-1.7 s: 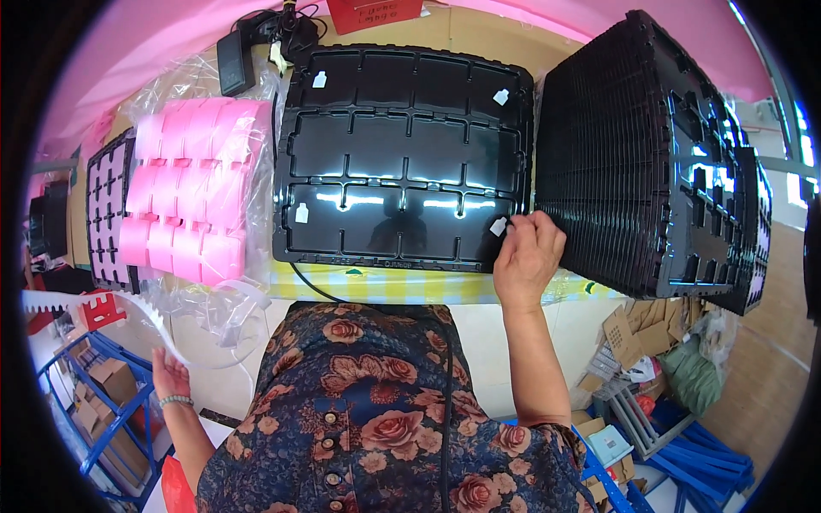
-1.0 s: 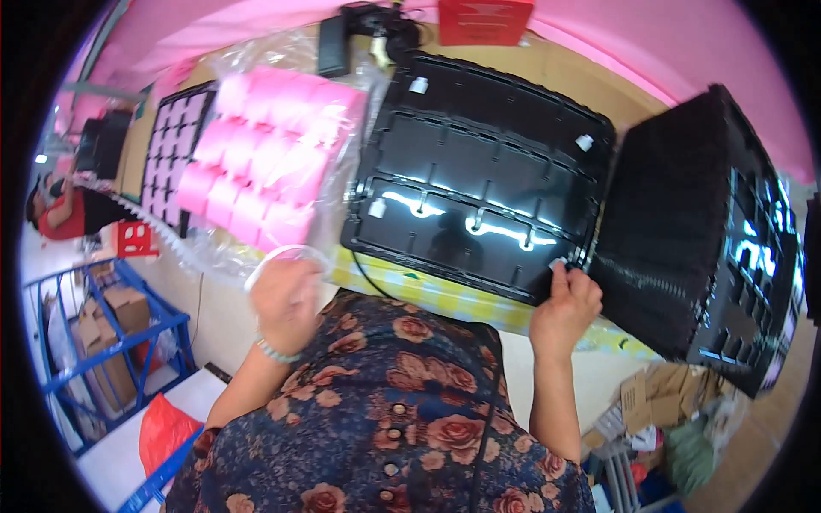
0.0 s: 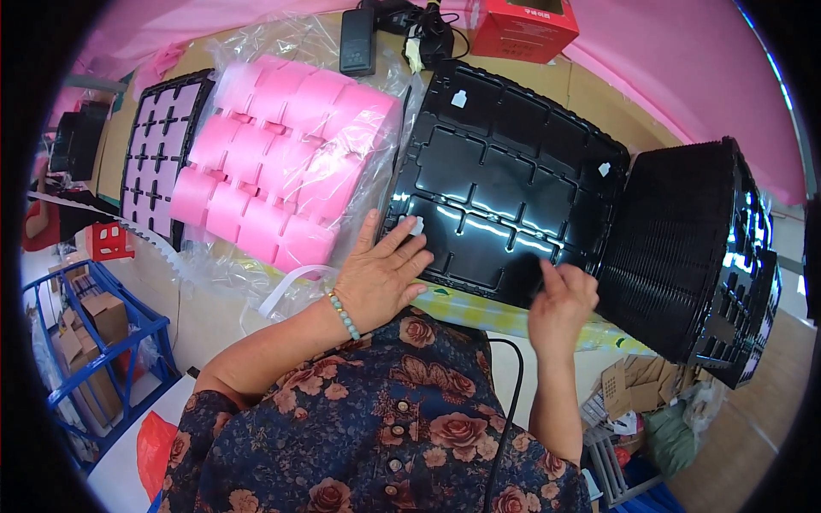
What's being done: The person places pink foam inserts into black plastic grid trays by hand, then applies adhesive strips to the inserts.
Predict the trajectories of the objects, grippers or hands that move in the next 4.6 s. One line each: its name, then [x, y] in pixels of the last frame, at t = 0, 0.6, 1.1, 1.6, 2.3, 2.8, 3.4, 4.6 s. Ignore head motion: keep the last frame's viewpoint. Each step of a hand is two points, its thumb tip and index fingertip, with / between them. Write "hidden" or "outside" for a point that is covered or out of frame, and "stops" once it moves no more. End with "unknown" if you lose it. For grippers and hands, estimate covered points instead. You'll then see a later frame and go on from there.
small white paper tab: [416, 226] [418, 229] [404, 256] [403, 202] [406, 177] [449, 179] [472, 198] [507, 258]
small white paper tab: [459, 99] [459, 99] [459, 99] [459, 99] [458, 100] [454, 166] hidden hidden
left hand: [422, 288]/[426, 256] [348, 245]/[351, 240] [402, 261]/[401, 249] [392, 202]/[400, 200] [398, 178]/[406, 176] [441, 175]/[449, 180] [467, 189]/[475, 193] [506, 248]/[512, 253]
right hand: [549, 292]/[546, 264] [429, 233]/[428, 226] [419, 254]/[419, 248] [479, 110]/[470, 97] [469, 107]/[467, 100] [461, 177]/[462, 168] [612, 183]/[608, 173] [591, 282]/[592, 268]

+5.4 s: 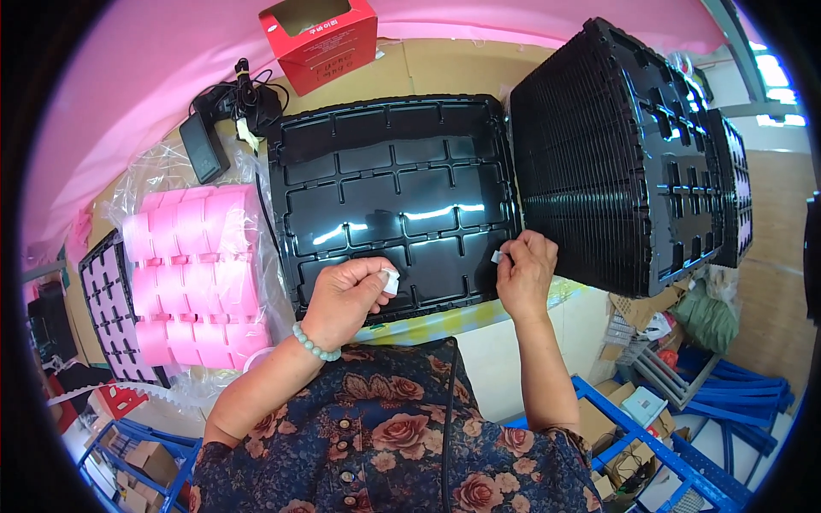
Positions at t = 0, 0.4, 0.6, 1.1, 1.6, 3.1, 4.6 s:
pink slotted foam sheet: [195, 277] [195, 277] [195, 277] [195, 277] [195, 277] [160, 310] [594, 324]
small white paper tab: [390, 281] [361, 242] [305, 96] hidden hidden hidden hidden
small white paper tab: [496, 256] [492, 237] [422, 98] hidden hidden hidden hidden
left hand: [383, 274]/[396, 274] [353, 236]/[364, 231] [295, 87]/[303, 84] outside/[321, 2] [120, 183]/[121, 185] [85, 341]/[91, 333] [546, 265]/[599, 263]
right hand: [509, 258]/[507, 250] [506, 246]/[506, 242] [444, 108]/[443, 105] outside [242, 185]/[248, 180] [222, 204]/[236, 162] [561, 150]/[475, 131]

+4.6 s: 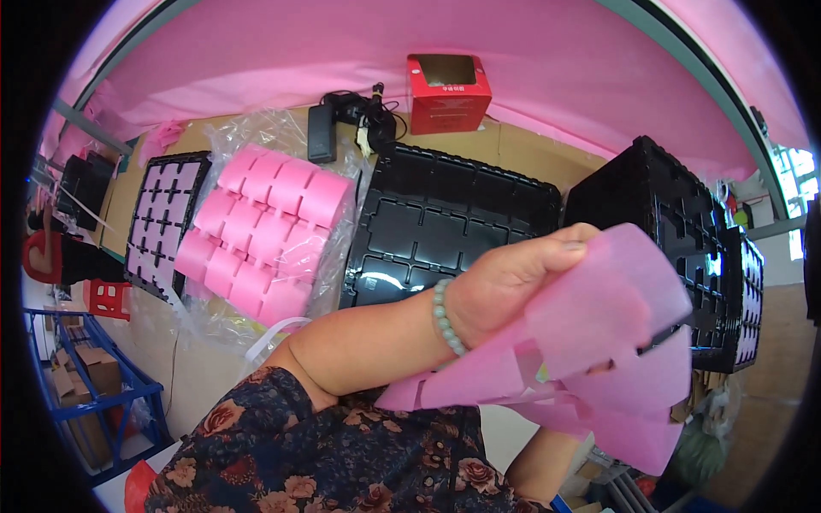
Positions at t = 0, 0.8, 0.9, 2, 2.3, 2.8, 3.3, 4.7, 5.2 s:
pink slotted foam sheet: [590, 346] [444, 252] [438, 249] [468, 251] [457, 248] stops
left hand: [562, 242]/[592, 247] [378, 168]/[377, 171] [380, 167]/[378, 169] [397, 176]/[398, 179] [385, 167]/[380, 169] [387, 174]/[382, 173] [387, 174]/[383, 173] [425, 231]/[414, 181] [380, 349]/[382, 292]
right hand: [589, 226]/[533, 202] [544, 243]/[539, 244] [543, 239]/[539, 242] [563, 225]/[561, 229] [545, 215]/[549, 221] [542, 219]/[544, 220] [539, 219]/[543, 220] [494, 231]/[523, 205] [484, 355]/[506, 311]

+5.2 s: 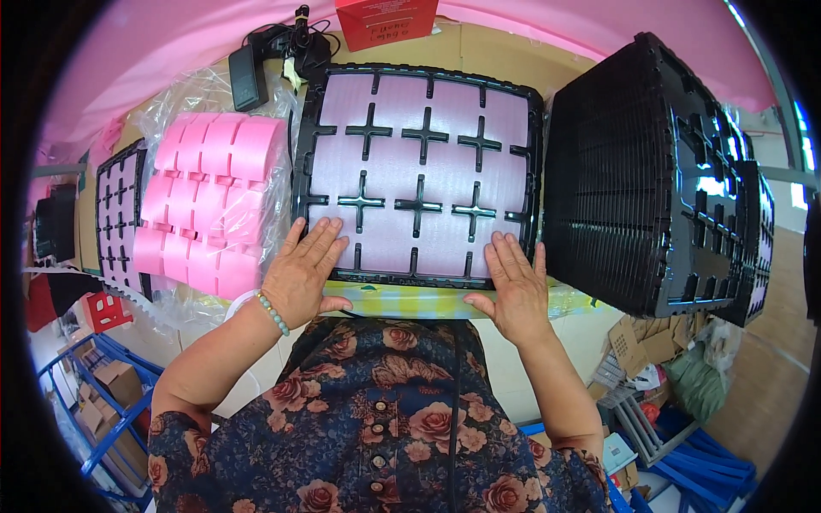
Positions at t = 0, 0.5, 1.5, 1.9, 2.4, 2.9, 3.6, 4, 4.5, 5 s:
black plastic grid tray: [418, 172] [418, 172] [380, 155] [133, 177] [120, 226] [133, 222] [121, 221] stops
pink slotted foam sheet: [418, 172] [418, 172] [378, 155] [132, 177] [119, 227] [132, 222] [121, 221] stops
long white strip of adhesive tabs: [109, 285] [109, 285] [109, 285] [109, 285] [109, 285] [109, 285] [109, 285] [83, 257] [132, 176] [251, 203]
left hand: [348, 306]/[340, 240] [343, 301]/[343, 239] [172, 158]/[230, 138] [64, 240]/[93, 224] [120, 323]/[136, 298] [119, 321]/[137, 304] [192, 353]/[200, 342] [109, 296]/[105, 266] [230, 249]/[213, 149] [298, 214]/[308, 216]
right hand: [468, 300]/[490, 246] [480, 301]/[503, 249] [624, 214]/[584, 195] [185, 83]/[203, 101] [86, 156]/[108, 142] unknown

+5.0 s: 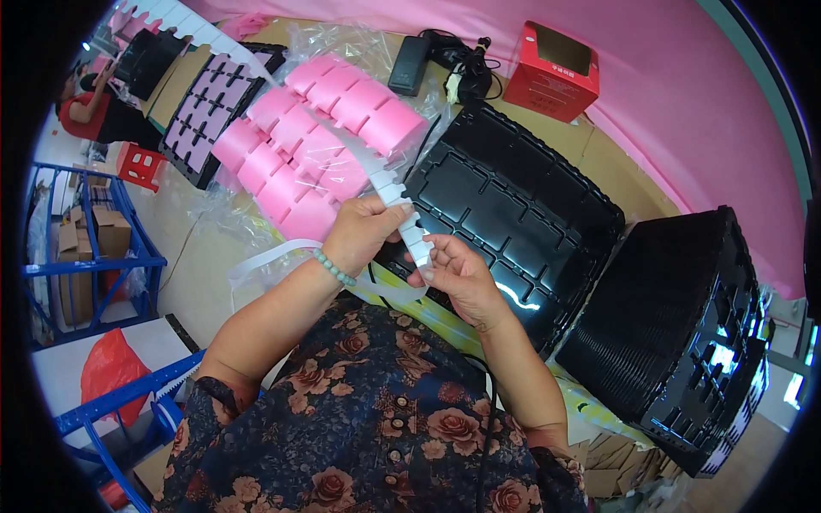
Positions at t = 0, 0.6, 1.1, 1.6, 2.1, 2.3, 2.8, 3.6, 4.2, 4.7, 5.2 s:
long white strip of adhesive tabs: [378, 173] [331, 155] [323, 151] [330, 142] [328, 123] [335, 133] [307, 250] [307, 283] [328, 283] [347, 312] [330, 252]
small white adhesive tab: [425, 267] [466, 172] [486, 142] [483, 113] hidden hidden hidden hidden hidden hidden hidden
left hand: [406, 206]/[411, 214] [379, 188]/[386, 203] [388, 192]/[394, 202] [389, 181]/[396, 193] [377, 151]/[388, 167] [371, 157]/[381, 175] [381, 284]/[382, 256] [397, 254]/[391, 274] [404, 252]/[391, 266] [403, 252]/[390, 263] [403, 259]/[386, 266]
right hand: [424, 266]/[418, 239] [477, 174]/[478, 173] [489, 144]/[493, 140] [492, 115]/[493, 113] [414, 195]/[436, 171] [400, 235]/[426, 214] [429, 272]/[429, 277] [427, 231]/[440, 229] [418, 225]/[434, 218] [418, 231]/[434, 226] [423, 234]/[440, 231]

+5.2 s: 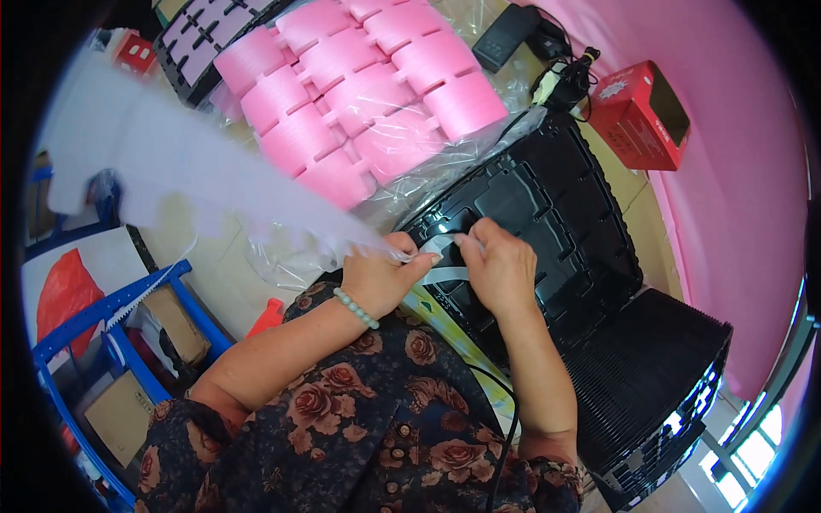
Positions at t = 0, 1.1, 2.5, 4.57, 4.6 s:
long white strip of adhesive tabs: [340, 231] [378, 208] [358, 232] [360, 247] [362, 237]
right hand: [460, 242]/[479, 245] [468, 231]/[483, 238] [491, 253]/[493, 226] [459, 234]/[479, 225] [458, 234]/[479, 225]

